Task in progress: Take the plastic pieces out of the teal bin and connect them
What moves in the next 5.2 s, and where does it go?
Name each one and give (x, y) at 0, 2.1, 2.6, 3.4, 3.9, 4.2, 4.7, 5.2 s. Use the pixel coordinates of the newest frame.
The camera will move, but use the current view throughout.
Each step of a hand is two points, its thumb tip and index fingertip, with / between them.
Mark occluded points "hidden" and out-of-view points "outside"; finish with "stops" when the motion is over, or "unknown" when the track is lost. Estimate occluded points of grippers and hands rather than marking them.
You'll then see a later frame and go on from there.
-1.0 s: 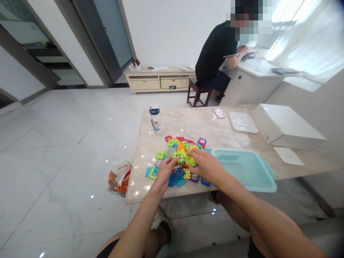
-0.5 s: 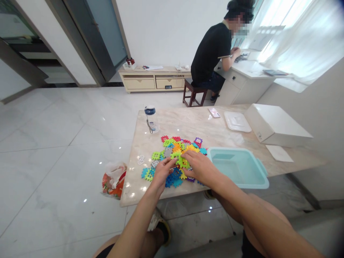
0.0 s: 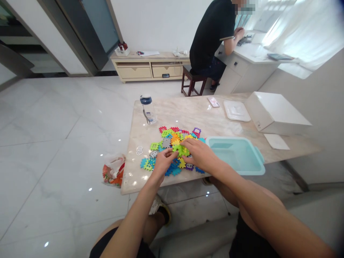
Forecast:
lime green interlocking plastic pieces: (180, 150) (173, 150) (168, 148) (175, 149) (174, 151) (172, 150) (169, 150) (169, 145)
left hand: (180, 152)/(178, 152) (173, 147)/(173, 150) (168, 144)/(166, 146) (174, 147)/(173, 150) (175, 148)/(174, 148) (173, 147)/(172, 144) (169, 146)/(171, 143) (168, 141)/(170, 139)
right hand: (184, 156)/(180, 148) (172, 154)/(168, 152) (168, 149)/(163, 149) (169, 162)/(168, 150) (167, 156)/(166, 152) (165, 155)/(164, 151) (162, 153)/(161, 149) (167, 153)/(163, 140)

